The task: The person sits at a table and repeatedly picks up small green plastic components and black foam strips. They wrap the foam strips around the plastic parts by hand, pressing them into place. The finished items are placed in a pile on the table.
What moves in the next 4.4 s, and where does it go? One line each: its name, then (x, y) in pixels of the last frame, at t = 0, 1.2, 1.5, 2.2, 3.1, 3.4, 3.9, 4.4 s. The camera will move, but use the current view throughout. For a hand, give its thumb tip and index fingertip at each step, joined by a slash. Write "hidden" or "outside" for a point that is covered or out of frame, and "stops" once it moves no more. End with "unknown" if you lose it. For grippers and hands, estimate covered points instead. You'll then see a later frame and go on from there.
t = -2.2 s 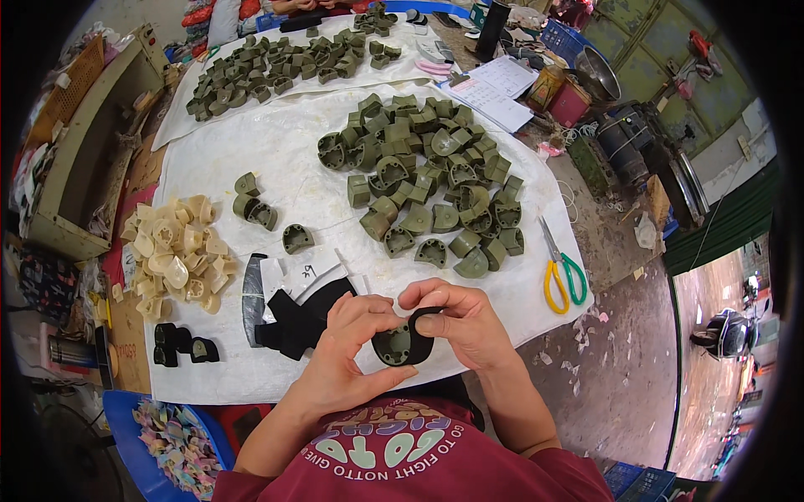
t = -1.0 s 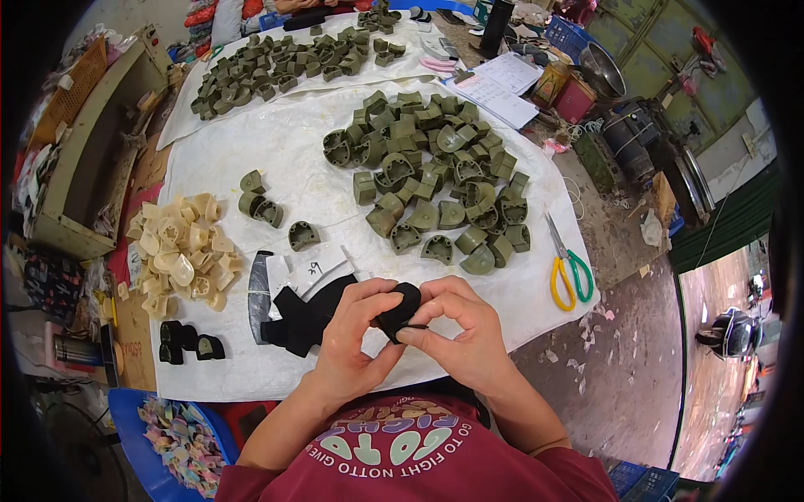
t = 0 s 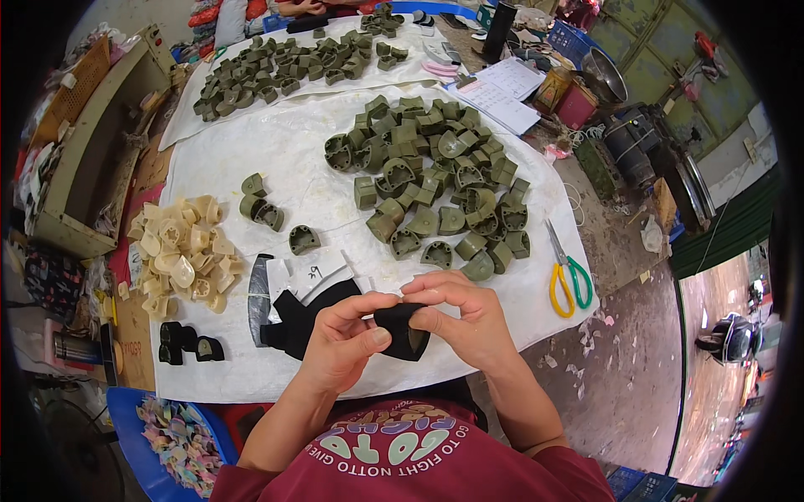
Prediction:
green plastic heel piece: (406, 334) (407, 300) (398, 302) (400, 292) (362, 293) (397, 283) (374, 299) (371, 312)
black foam strip: (401, 331) (403, 302) (394, 304) (388, 297) (365, 295) (387, 287) (378, 318) (376, 323)
left hand: (386, 336)/(391, 297) (401, 330)/(402, 270) (404, 336)/(396, 269) (399, 328)/(385, 265) (367, 299)/(355, 258) (405, 325)/(358, 257) (342, 318)/(356, 246) (347, 314)/(346, 251)
right hand: (412, 327)/(408, 294) (428, 273)/(393, 266) (401, 290)/(384, 271) (418, 272)/(389, 260) (377, 303)/(365, 274) (405, 265)/(389, 254) (361, 340)/(357, 260) (353, 336)/(341, 279)

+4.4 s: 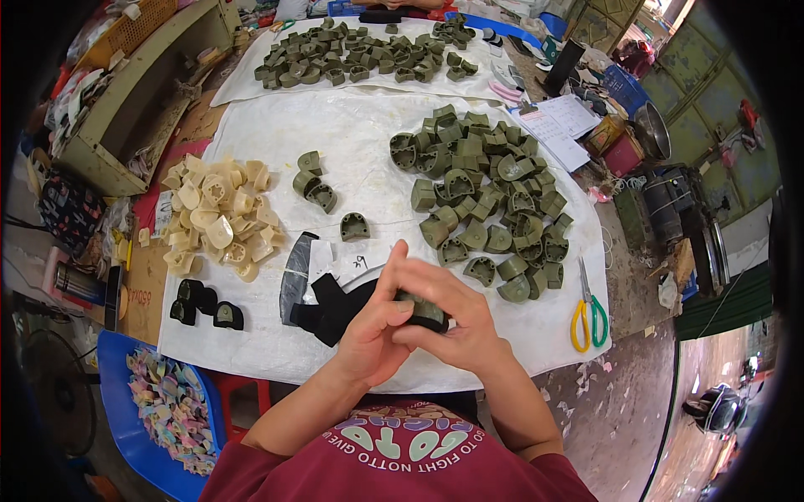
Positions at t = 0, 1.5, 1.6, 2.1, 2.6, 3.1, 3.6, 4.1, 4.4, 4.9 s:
green plastic heel piece: (423, 312) (195, 341) (190, 341) (203, 324) stops
black foam strip: (426, 324) (195, 342) (190, 342) (204, 329) stops
green plastic heel piece: (423, 195) (423, 195) (423, 195) (423, 195) (423, 195) (423, 195) (423, 195) (425, 193) (399, 205) (442, 282)
black foam strip: (337, 302) (337, 302) (337, 302) (355, 308) (381, 318) (409, 326) (520, 314) (538, 316) (535, 325) (480, 317)
left hand: (402, 309)/(405, 248) (206, 327)/(187, 313) (199, 332)/(178, 321) (200, 336)/(171, 330) (351, 307)/(361, 305) (383, 313)/(388, 316) (303, 301)/(301, 284) (428, 206)/(424, 174) (394, 193)/(408, 180) (429, 282)/(429, 257)
right hand: (400, 332)/(405, 275) (428, 306)/(429, 284) (410, 315)/(412, 298) (356, 317)/(354, 294) (397, 324)/(396, 306) (411, 305)/(406, 296) (524, 291)/(518, 286) (535, 303)/(536, 294) (526, 310)/(525, 300) (468, 312)/(461, 299)

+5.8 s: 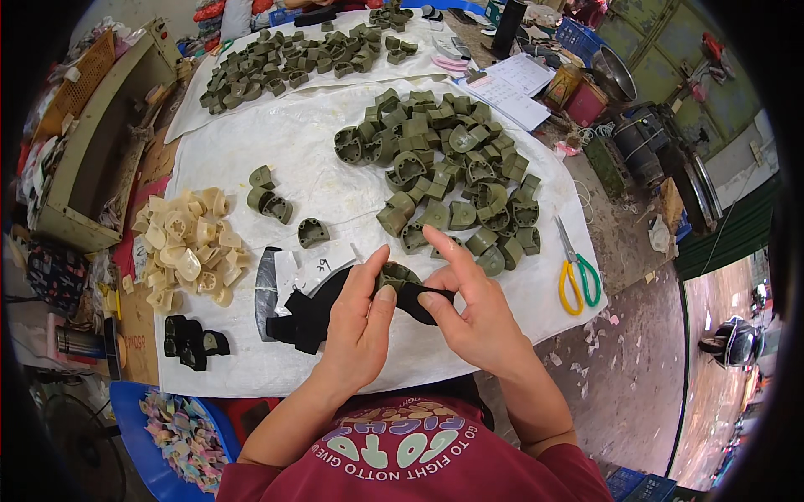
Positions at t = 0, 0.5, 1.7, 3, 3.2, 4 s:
green plastic heel piece: (397, 280) (392, 281) (428, 307) (422, 327) (428, 337) (410, 312)
black foam strip: (421, 301) (427, 295) (459, 292) (451, 323) (455, 328) (411, 309)
left hand: (388, 292)/(386, 253) (400, 298)/(379, 246) (431, 336)/(397, 263) (428, 354)/(422, 315) (428, 358)/(432, 310) (408, 339)/(415, 288)
right hand: (428, 301)/(431, 233) (433, 294)/(437, 236) (461, 297)/(448, 281) (451, 309)/(448, 297) (454, 321)/(451, 308) (415, 335)/(424, 324)

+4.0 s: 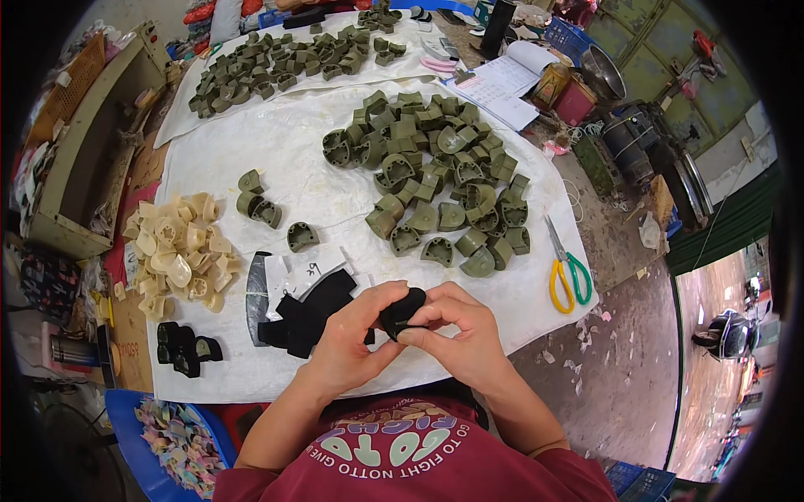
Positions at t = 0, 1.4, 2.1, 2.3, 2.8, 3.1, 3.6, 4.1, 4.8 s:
green plastic heel piece: (401, 315) (399, 303) (397, 298) (398, 291) (392, 311) (388, 307) (367, 286) (379, 287) (383, 305)
black foam strip: (402, 311) (388, 298) (388, 299) (391, 294) (392, 311) (387, 307) (366, 285) (363, 298) (384, 317)
left hand: (400, 341)/(405, 290) (358, 291)/(395, 275) (400, 318)/(386, 258) (381, 313)/(380, 257) (400, 335)/(362, 255) (392, 328)/(352, 252) (368, 296)/(352, 251) (386, 323)/(352, 249) (359, 299)/(356, 247)
right hand: (406, 338)/(415, 327) (415, 294)/(414, 283) (432, 269)/(400, 276) (419, 269)/(395, 274) (407, 273)/(382, 279) (402, 284)/(379, 270) (374, 316)/(373, 268) (388, 302)/(386, 253) (377, 326)/(367, 272)

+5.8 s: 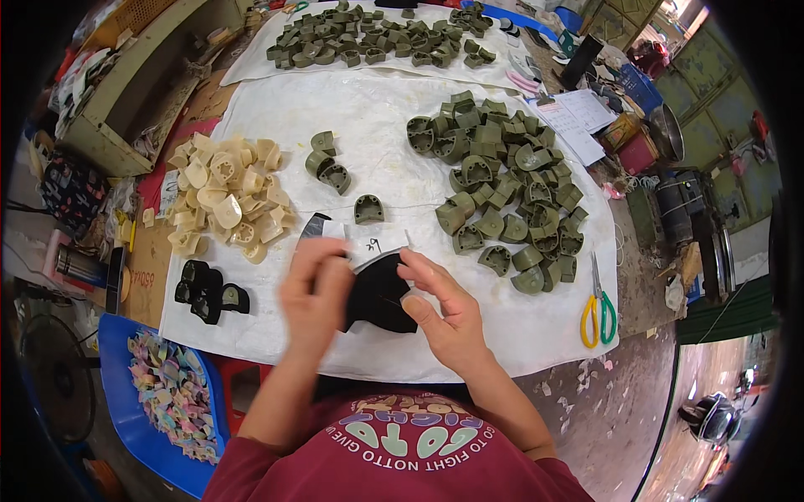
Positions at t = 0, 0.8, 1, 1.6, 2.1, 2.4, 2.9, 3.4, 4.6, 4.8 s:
green plastic heel piece: (340, 286) (243, 282) stops
black foam strip: (345, 282) (249, 289) stops
black strip with grey backing: (379, 301) (379, 301) (397, 295) (476, 268) (486, 340) (560, 337) (603, 317) (642, 275) (614, 274) (614, 274)
black foam strip: hidden hidden hidden hidden hidden hidden (377, 287) (356, 266) (425, 318) (433, 308)
left hand: (336, 262)/(339, 245) (311, 288)/(298, 260) (380, 286)/(380, 263) (401, 266)/(427, 272) (383, 258)/(396, 249) (366, 280)/(357, 257) (378, 285)/(369, 273) (353, 257)/(354, 242) (424, 283)/(430, 277) (378, 285)/(379, 283)
right hand: (407, 300)/(410, 260) (379, 295)/(384, 272) (398, 294)/(406, 272) (464, 308)/(470, 294) (510, 338)/(513, 330) (577, 311)/(577, 311) (609, 292)/(609, 299) (655, 270)/(654, 273) (437, 285)/(433, 289) (457, 299)/(453, 302)

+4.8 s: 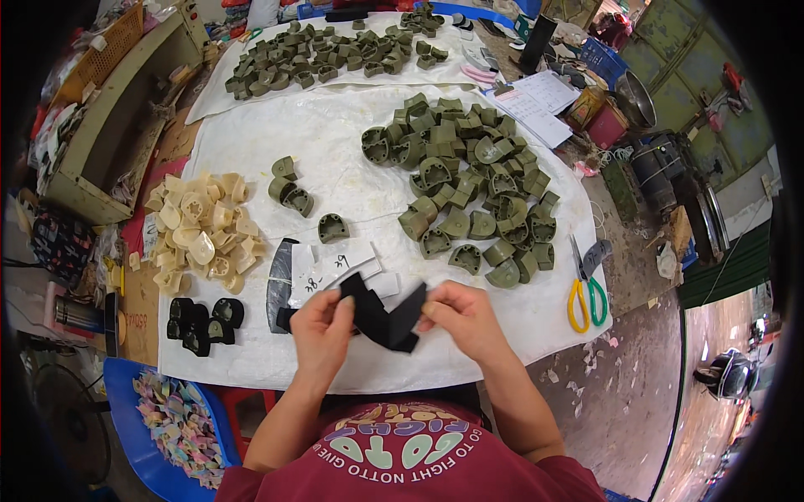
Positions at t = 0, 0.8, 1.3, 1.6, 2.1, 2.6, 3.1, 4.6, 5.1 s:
black foam strip: (406, 316) (461, 310) (549, 296) (520, 299) (470, 302) (453, 311) (434, 308) (478, 296) (479, 294)
black foam strip: (369, 312) (328, 288) stops
green plastic heel piece: hidden hidden (466, 194) (442, 191) (432, 280) (402, 291) (416, 286) (446, 329) (427, 301)
left hand: (350, 300)/(351, 298) (454, 319)/(468, 309) (453, 209)/(480, 177) (436, 216)/(430, 156) (428, 281)/(432, 248) (397, 292)/(401, 263) (404, 300)/(403, 251) (442, 354)/(420, 268) (438, 333)/(399, 251)
right hand: (428, 305)/(426, 308) (468, 301)/(476, 279) (560, 296)/(555, 290) (525, 300)/(521, 293) (476, 304)/(471, 292) (453, 310)/(449, 263) (443, 309)/(453, 241) (472, 307)/(458, 302) (455, 303)/(458, 285)

